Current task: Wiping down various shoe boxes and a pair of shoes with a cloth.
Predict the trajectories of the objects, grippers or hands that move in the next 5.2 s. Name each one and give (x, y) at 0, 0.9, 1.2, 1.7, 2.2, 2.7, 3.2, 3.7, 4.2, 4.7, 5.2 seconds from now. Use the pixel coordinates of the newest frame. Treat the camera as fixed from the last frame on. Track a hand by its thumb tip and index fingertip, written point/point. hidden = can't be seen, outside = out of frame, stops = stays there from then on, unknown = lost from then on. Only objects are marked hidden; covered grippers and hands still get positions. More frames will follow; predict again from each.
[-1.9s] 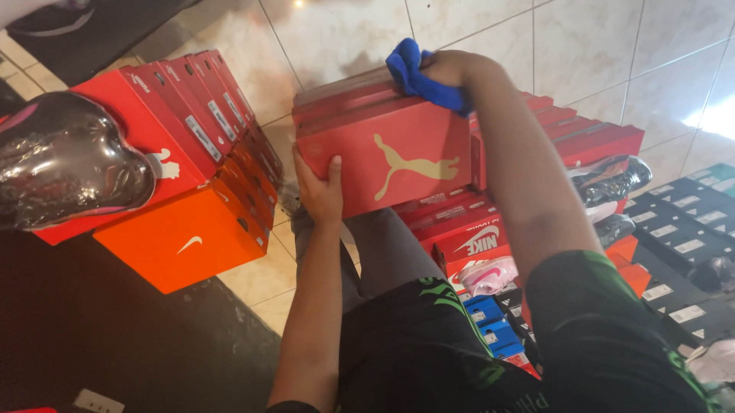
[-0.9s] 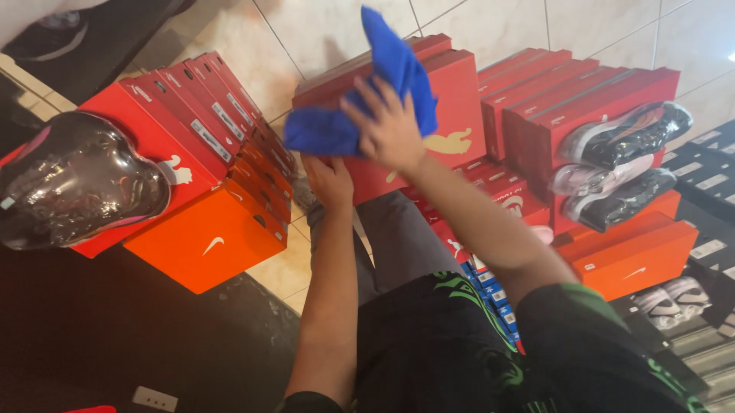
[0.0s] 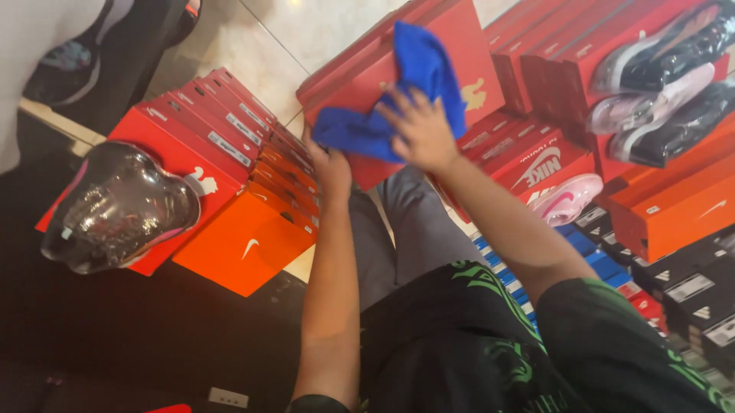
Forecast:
blue cloth: (400, 101) (417, 70) (375, 118) (415, 66) (399, 126) (465, 178) (575, 180) (596, 172) (577, 232) (493, 406) outside
pink plastic-wrapped shoe: (650, 102) (650, 102) (650, 102) (650, 102) (650, 102) (650, 102) (650, 102) (712, 133) outside outside outside
left hand: (327, 136)/(308, 121) (308, 133)/(281, 123) (301, 127)/(277, 118) (300, 121)/(279, 110) (306, 119)/(285, 108) (369, 124)/(342, 106) (591, 141)/(566, 124) (600, 138)/(568, 126) (601, 218)/(615, 170) (421, 409)/(479, 239) outside
right hand: (392, 136)/(381, 103) (410, 90)/(419, 68) (360, 158)/(346, 132) (385, 99)/(390, 58) (379, 158)/(363, 144) (474, 194)/(489, 174) (579, 186)/(593, 175) (601, 170)/(621, 153) (595, 235)/(621, 194) outside/(551, 312) outside

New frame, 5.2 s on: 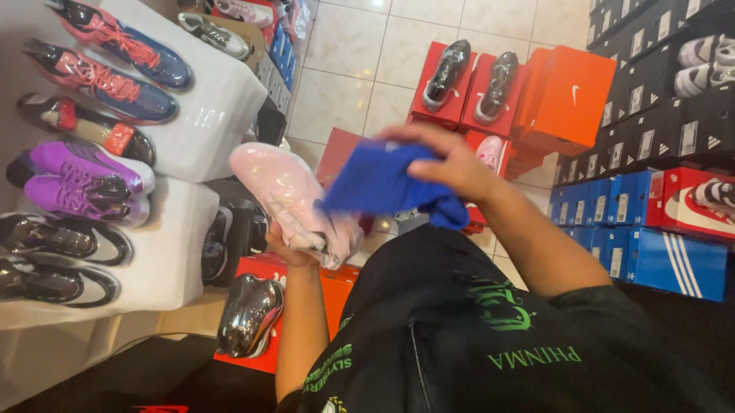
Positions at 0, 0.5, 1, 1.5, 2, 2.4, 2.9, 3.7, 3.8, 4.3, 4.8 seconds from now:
blue cloth: (390, 184) (326, 151) (343, 125) (351, 138) (349, 118) (331, 127) (332, 126) (332, 116) (312, 135) (316, 127) (314, 159)
pink plastic-wrapped shoe: (293, 203) (355, 219) (353, 195) (354, 196) (368, 198) (371, 208) (369, 209) (353, 192) (359, 207) (360, 206) (305, 112)
left hand: (277, 216)/(298, 176) (298, 173)/(322, 144) (322, 170)/(326, 144) (327, 164)/(318, 126) (357, 181)/(339, 141) (352, 186)/(334, 151) (357, 185)/(338, 148) (358, 184)/(308, 140) (350, 186)/(319, 148) (341, 174)/(313, 139) (320, 150)/(306, 120)
right hand: (406, 175)/(387, 134) (341, 175)/(327, 132) (369, 152)/(372, 111) (382, 158)/(377, 126) (352, 150)/(370, 88) (337, 166)/(360, 92) (340, 164)/(358, 94) (344, 150)/(349, 95) (332, 173)/(334, 108) (331, 160)/(330, 111) (333, 185)/(302, 148)

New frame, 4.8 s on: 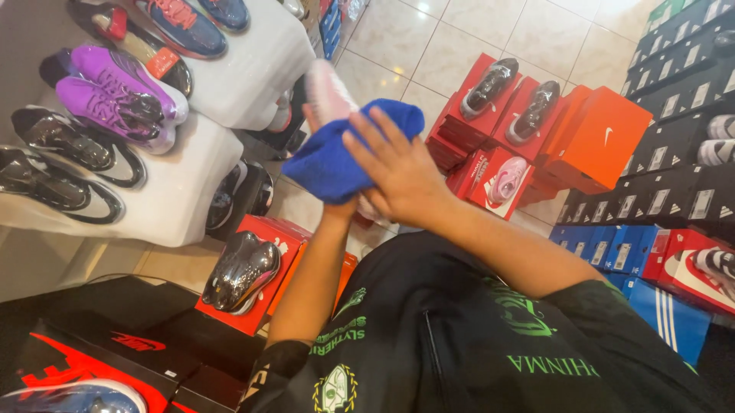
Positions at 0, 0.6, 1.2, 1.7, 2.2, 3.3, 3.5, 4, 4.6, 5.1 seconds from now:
blue cloth: (348, 153) (348, 202) (412, 152) (349, 147) (371, 140) (377, 137) (349, 179) (391, 135) (412, 123) (381, 119)
pink plastic-wrapped shoe: (333, 109) (283, 128) (353, 142) (371, 173) hidden (332, 126) (326, 121) (351, 150) (370, 153) (376, 210)
left hand: (345, 147)/(335, 117) (275, 143)/(274, 106) (340, 161)/(321, 126) (366, 179)/(342, 140) (380, 190)/(369, 161) (323, 145)/(330, 124) (322, 153)/(326, 132) (326, 158)/(321, 127) (340, 153)/(337, 128) (359, 186)/(358, 152)
right hand: (361, 181)/(341, 140) (386, 240)/(340, 214) (402, 197)/(398, 183) (371, 185)/(383, 127) (373, 177)/(407, 115) (398, 169)/(402, 128) (359, 205)/(365, 158) (394, 146)/(383, 153) (405, 137)/(399, 139) (387, 144)/(378, 136)

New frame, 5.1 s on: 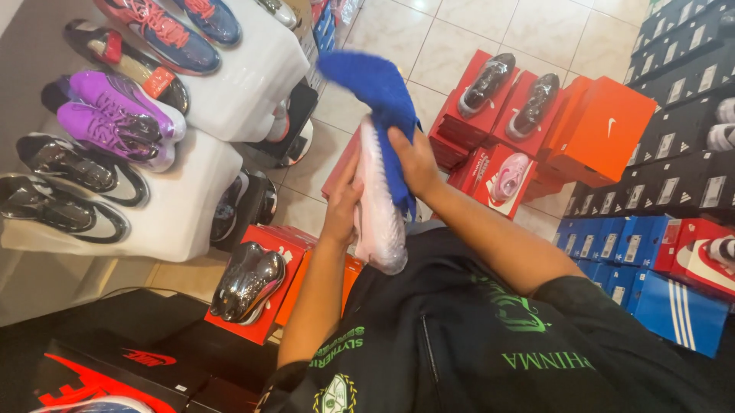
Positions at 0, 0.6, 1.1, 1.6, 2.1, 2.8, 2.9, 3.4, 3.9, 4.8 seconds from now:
blue cloth: (382, 109) (355, 144) (338, 184) (364, 175) (455, 117) (439, 91) (436, 92) (438, 203) (412, 222) (371, 292)
pink plastic-wrapped shoe: (379, 201) (361, 195) (333, 134) (322, 118) (416, 165) (402, 163) (404, 170) (397, 163) (450, 273) (360, 337)
left hand: (361, 177)/(360, 143) (332, 160)/(351, 141) (316, 145)/(329, 121) (301, 126)/(301, 91) (420, 203)/(411, 143) (373, 167)/(384, 142) (385, 176)/(395, 153) (408, 193)/(391, 177) (427, 269)/(413, 253) (344, 355)/(336, 356)
right hand: (389, 135)/(380, 127) (361, 178)/(367, 123) (352, 204)/(341, 153) (386, 186)/(381, 151) (460, 139)/(429, 127) (436, 109)/(438, 98) (437, 123)/(438, 100) (469, 231)/(434, 202) (436, 225)/(416, 189) (372, 297)/(375, 287)

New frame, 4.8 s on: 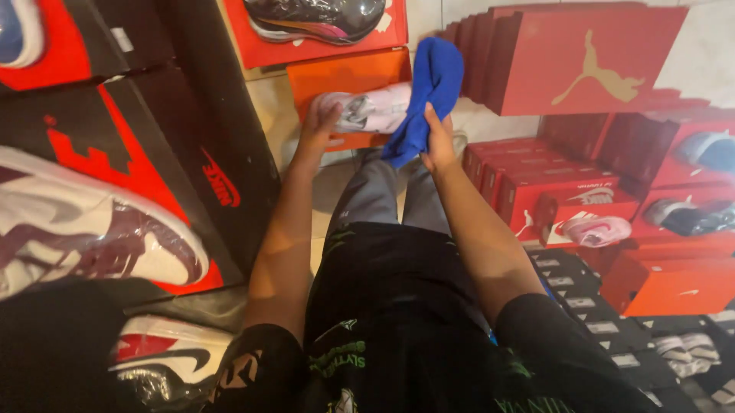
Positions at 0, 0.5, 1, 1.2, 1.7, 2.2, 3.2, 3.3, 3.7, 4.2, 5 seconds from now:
blue cloth: (430, 94) (410, 87) (435, 101) (475, 111) (629, 203) (656, 215) (715, 250) (716, 273) (667, 314) (712, 323) (713, 178)
pink plastic-wrapped shoe: (367, 111) (353, 101) (336, 103) (338, 119) stops
black plastic-wrapped sneaker with orange stripe: (706, 151) (706, 151) (706, 151) (706, 151) (706, 151) (721, 176) outside outside (695, 299) (669, 305) (669, 305)
left hand: (341, 104)/(327, 92) (341, 105)/(312, 76) (307, 107)/(286, 80) (329, 81)/(312, 52) (677, 132)/(704, 112) (673, 179)/(713, 155) (733, 235)/outside outside (682, 308)/(725, 303) (713, 237)/outside (654, 153)/(647, 121)
right hand: (427, 100)/(434, 96) (412, 105)/(412, 103) (429, 118)/(431, 111) (471, 128)/(472, 120) (614, 212)/(619, 210) (647, 218)/(645, 217) (709, 248)/(701, 244) (708, 272)/(703, 271) (672, 312)/(664, 310) (707, 322)/(708, 324) (719, 175)/(720, 176)

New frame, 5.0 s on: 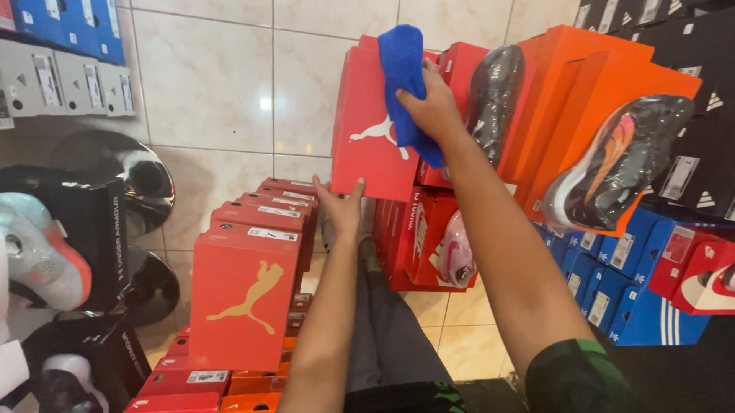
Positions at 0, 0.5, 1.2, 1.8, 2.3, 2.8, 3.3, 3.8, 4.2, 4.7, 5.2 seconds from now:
blue cloth: (407, 89) (401, 85) (406, 267) outside outside outside outside outside outside outside (268, 390)
red Puma shoe box with white logo: (379, 126) (370, 124) (339, 341) outside outside outside stops
left hand: (359, 179)/(319, 173) (354, 182)/(340, 174) (300, 382)/(284, 359) outside outside outside outside outside outside outside outside
right hand: (401, 92)/(408, 65) (392, 93)/(397, 71) (406, 294)/(407, 241) outside outside outside outside outside outside outside (282, 394)/(236, 393)

